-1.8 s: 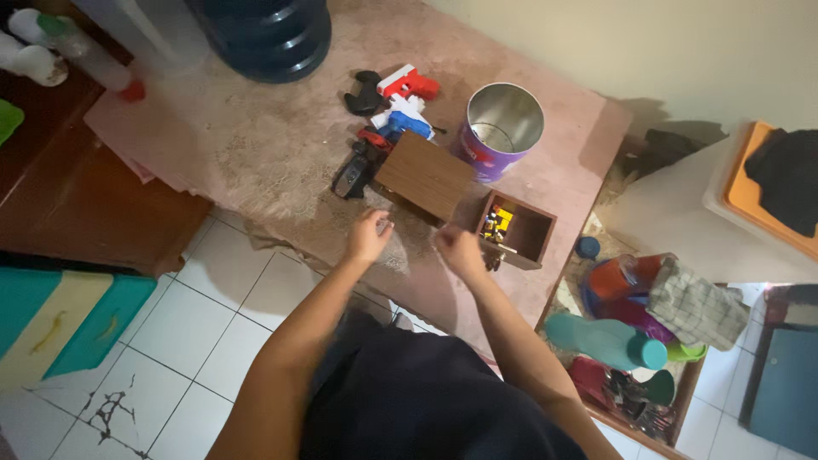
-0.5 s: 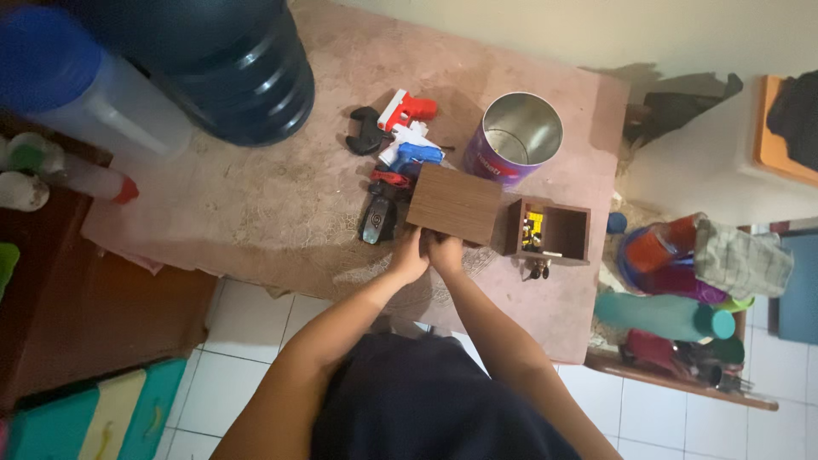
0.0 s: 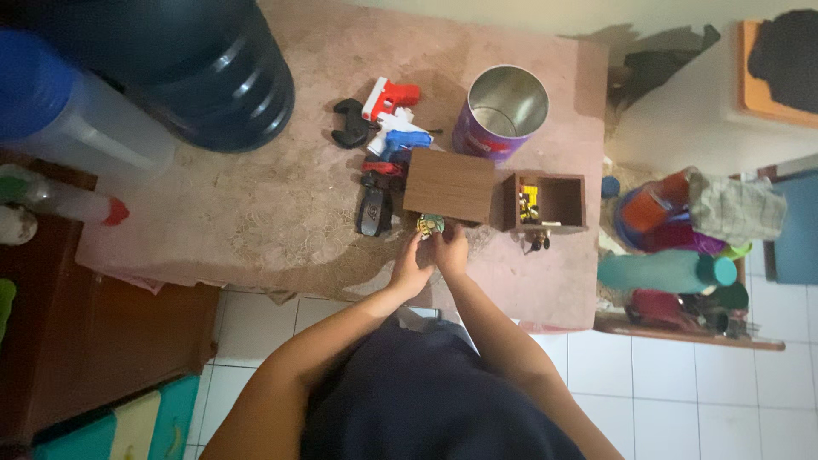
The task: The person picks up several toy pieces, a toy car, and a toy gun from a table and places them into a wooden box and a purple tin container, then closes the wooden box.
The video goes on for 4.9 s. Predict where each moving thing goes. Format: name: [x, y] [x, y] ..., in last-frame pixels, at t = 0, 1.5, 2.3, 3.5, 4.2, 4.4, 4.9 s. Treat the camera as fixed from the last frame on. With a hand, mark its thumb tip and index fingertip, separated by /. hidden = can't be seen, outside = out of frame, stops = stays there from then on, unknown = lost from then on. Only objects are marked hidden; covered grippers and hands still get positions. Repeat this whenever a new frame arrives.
green and gold spinning top toy: [431, 226] [546, 196] [544, 191] [549, 196] stops
blue toy car: hidden hidden hidden hidden [454, 234] [444, 246] [488, 195]
left hand: [433, 264]/[419, 229] [522, 215]/[514, 190] [494, 201]/[482, 180] [471, 197]/[468, 177] [441, 244]/[453, 215] [443, 256]/[449, 226] [479, 199]/[502, 178]
right hand: [436, 231]/[443, 222] [551, 194]/[553, 188] [542, 188]/[541, 189] [495, 197]/[501, 181] [474, 205]/[479, 189] [461, 203]/[468, 187] [503, 181]/[490, 173]

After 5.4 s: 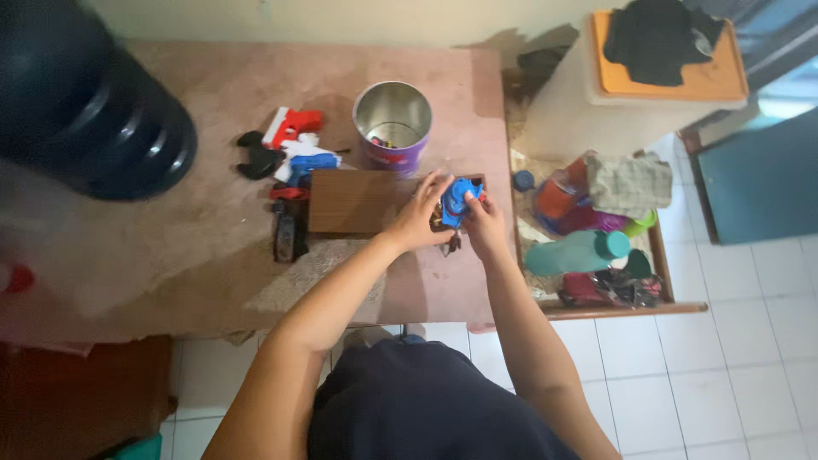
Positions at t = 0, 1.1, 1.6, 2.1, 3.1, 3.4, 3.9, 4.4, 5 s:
black toy with grey metal plate: [289, 233] [289, 233] [289, 233] [289, 233] [289, 233] [288, 224] [294, 237] [278, 210] [435, 194]
left hand: [451, 234]/[450, 176] [479, 218]/[464, 190] [479, 214]/[461, 188] [478, 214]/[463, 186] [347, 197]/[334, 185] [291, 232]/[266, 231] [298, 251]/[279, 247] [272, 219]/[263, 213] [425, 204]/[420, 194]
right hand: [470, 197]/[468, 191] [508, 204]/[506, 199] [507, 211]/[505, 206] [505, 214]/[502, 210] [430, 190]/[427, 186] [393, 192]/[390, 188] [358, 212]/[357, 207] [322, 214]/[324, 207] [443, 190]/[449, 177]

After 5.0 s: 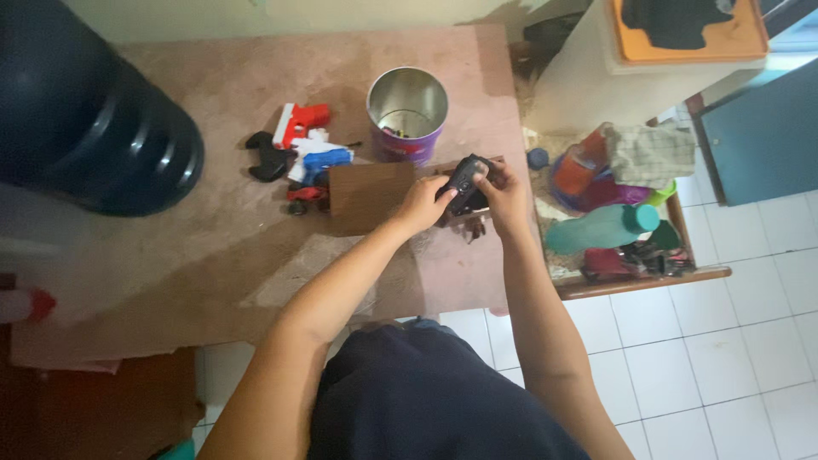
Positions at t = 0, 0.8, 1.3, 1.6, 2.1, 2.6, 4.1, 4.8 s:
small wooden drawer: [465, 195] [465, 195] [465, 195] [465, 195] [465, 195] [477, 192] [423, 275] [313, 253]
black toy with grey metal plate: [465, 181] [465, 191] [460, 188] [459, 187] [462, 188] [339, 262] stops
left hand: [457, 192]/[450, 183] [460, 201]/[450, 176] [458, 213]/[452, 188] [457, 215]/[448, 203] [461, 213]/[454, 199] [455, 207]/[448, 207] [400, 304]/[392, 307] [275, 277]/[268, 281]
right hand: [475, 177]/[480, 163] [465, 183]/[470, 178] [460, 183]/[464, 177] [465, 180]/[470, 176] [465, 183]/[473, 176] [503, 188]/[510, 197] [456, 273]/[461, 275] [362, 247]/[366, 220]

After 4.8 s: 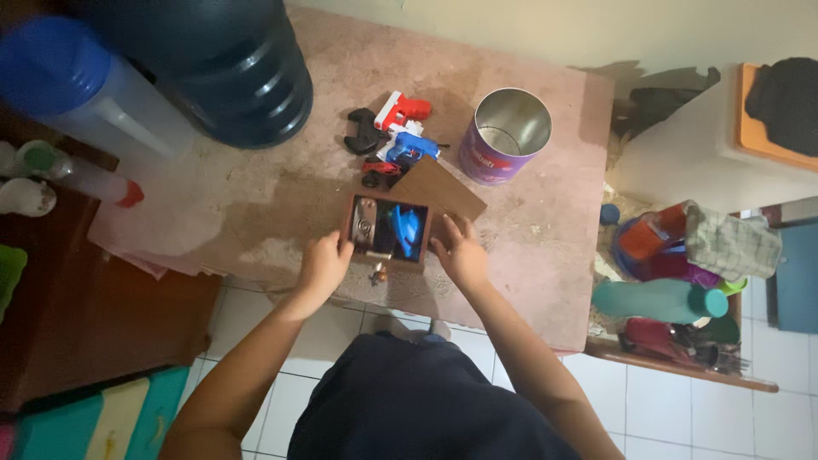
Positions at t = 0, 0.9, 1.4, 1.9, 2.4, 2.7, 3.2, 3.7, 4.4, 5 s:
small wooden drawer: [387, 231] [413, 220] [417, 255] [426, 264] [427, 254] [426, 249] [427, 249] [429, 241] [432, 235] [435, 232]
left hand: [350, 242]/[341, 244] [371, 219]/[363, 223] [380, 253]/[372, 256] [390, 265]/[384, 268] [393, 261]/[387, 263] [394, 258]/[388, 259] [396, 256]/[388, 256] [399, 245]/[392, 246] [405, 246]/[395, 190] [398, 223]/[406, 192]
right hand: [436, 240]/[446, 216] [460, 225]/[461, 203] [446, 271]/[457, 261] [447, 272]/[452, 265] [451, 268]/[451, 266] [450, 264]/[451, 261] [450, 264]/[452, 260] [455, 256]/[457, 251] [454, 262]/[496, 224] [457, 252]/[470, 214]

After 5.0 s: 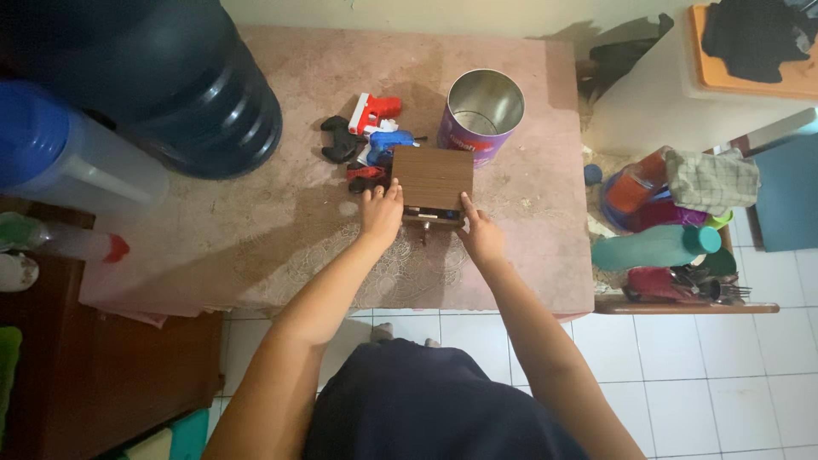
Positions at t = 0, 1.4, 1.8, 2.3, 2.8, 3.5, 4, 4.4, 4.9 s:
wooden box casing: [432, 179] [432, 179] [433, 179] [433, 179] [434, 177] [434, 179] [455, 189] [522, 191] [550, 184]
bunch of keys: [427, 231] [427, 231] [422, 212] [419, 217] [420, 216] [549, 221] stops
left hand: [394, 216]/[396, 184] [400, 201]/[398, 199] [400, 199]/[397, 199] [401, 200]/[397, 197] [403, 200]/[400, 197] [410, 193]/[392, 180] [423, 208]/[419, 201] [497, 207]/[488, 198] [528, 198]/[517, 188]
right hand: [457, 233]/[463, 194] [445, 230]/[452, 229] [421, 219]/[426, 223] [429, 215]/[418, 224] [435, 213]/[425, 224] [478, 209]/[471, 213] [494, 205]/[494, 200] [564, 209]/[555, 208] [594, 199]/[584, 199]

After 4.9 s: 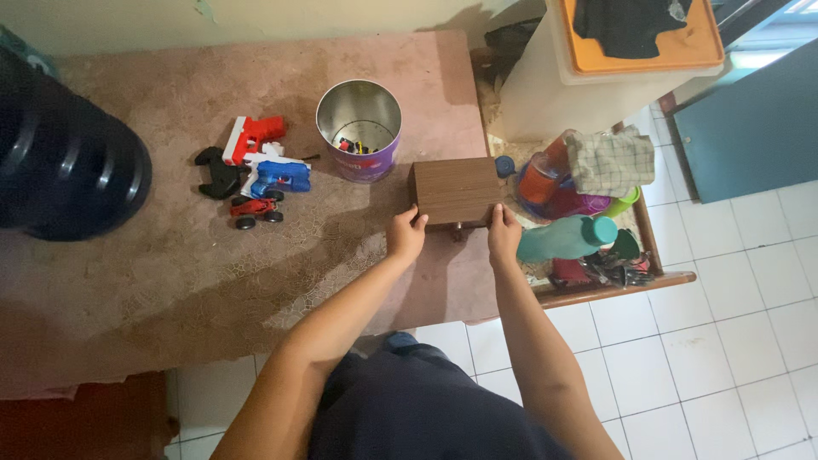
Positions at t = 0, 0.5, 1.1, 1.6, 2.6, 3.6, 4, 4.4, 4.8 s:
purple tin container: [359, 128] [359, 128] [367, 127] [346, 169] [328, 209] [336, 206] stops
blue toy gun: [281, 176] [281, 176] [281, 176] [281, 176] [281, 176] [286, 174] [294, 170] [291, 162] [277, 140]
left hand: [426, 216]/[417, 204] [381, 195]/[348, 172] [356, 165]/[346, 151] [331, 206]/[324, 195] [310, 246]/[300, 230] [260, 195]/[246, 178] [263, 182]/[259, 177] [268, 181]/[255, 167] [244, 167]/[228, 155]
right hand: [500, 205]/[493, 205] [474, 190]/[496, 172] [379, 166]/[388, 152] [357, 208]/[366, 198] [335, 253]/[348, 240] [343, 262]/[369, 231] [346, 271]/[372, 244] [328, 269]/[344, 240] [343, 267]/[360, 242]

